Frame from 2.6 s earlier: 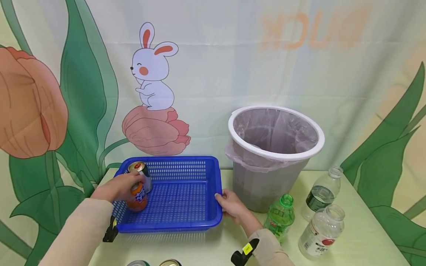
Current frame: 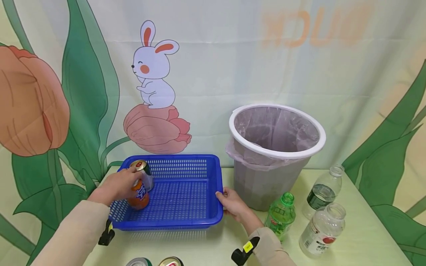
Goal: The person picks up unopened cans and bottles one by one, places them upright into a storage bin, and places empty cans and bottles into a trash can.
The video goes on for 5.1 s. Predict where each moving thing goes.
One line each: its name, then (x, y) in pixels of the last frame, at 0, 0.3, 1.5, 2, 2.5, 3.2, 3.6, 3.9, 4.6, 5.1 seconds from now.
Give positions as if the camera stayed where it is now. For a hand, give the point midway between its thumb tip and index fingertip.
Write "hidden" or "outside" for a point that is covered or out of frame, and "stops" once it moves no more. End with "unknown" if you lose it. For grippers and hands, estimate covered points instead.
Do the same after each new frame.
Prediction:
left hand: (145, 180) (146, 179) (147, 181) (148, 189) (146, 200) (149, 219) (151, 229) (152, 242) (156, 253) (156, 258)

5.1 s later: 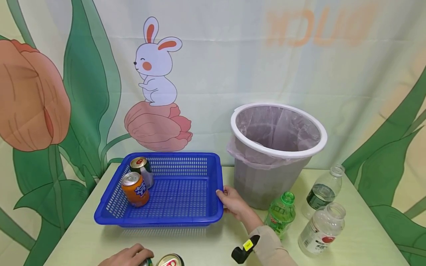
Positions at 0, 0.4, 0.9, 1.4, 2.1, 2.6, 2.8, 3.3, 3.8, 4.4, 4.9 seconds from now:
green Sprite can: (146, 263) (147, 263) (147, 263) (144, 260) (136, 258) (136, 252) (134, 246) (131, 233) (128, 218) (126, 204) (127, 199)
left hand: (156, 255) (157, 255) (157, 256) (155, 254) (148, 247) (146, 240) (141, 235) (138, 221) (133, 207) (132, 193) (132, 188)

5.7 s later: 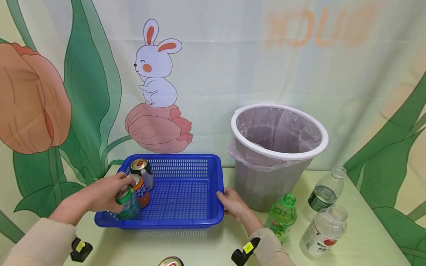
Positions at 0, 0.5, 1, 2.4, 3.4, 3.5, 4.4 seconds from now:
left hand: (135, 190) (136, 193) (136, 195) (139, 198) (139, 197) (139, 197) (137, 190)

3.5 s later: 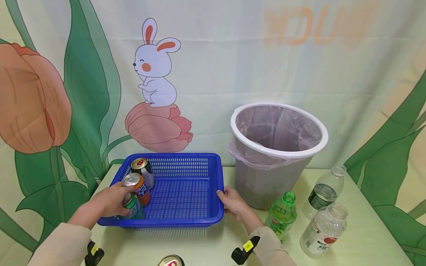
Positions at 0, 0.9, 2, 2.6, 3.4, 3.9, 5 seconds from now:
green and white can with gold top: (171, 262) (171, 262) (171, 262) (171, 262) (171, 262) (171, 262) outside
left hand: (140, 196) (138, 189) (149, 202) (163, 216) (180, 242) (185, 260) outside

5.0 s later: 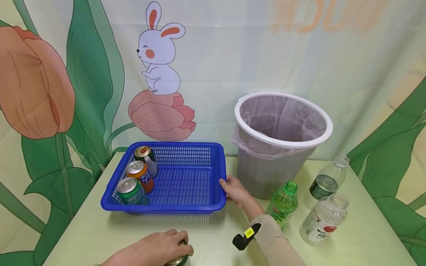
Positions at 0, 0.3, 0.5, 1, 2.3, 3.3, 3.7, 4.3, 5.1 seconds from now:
green and white can with gold top: (178, 259) (180, 255) (180, 253) (179, 245) (170, 211) (164, 184) (164, 179) stops
left hand: (186, 253) (186, 248) (185, 246) (181, 236) (172, 203) (167, 177) (168, 172) stops

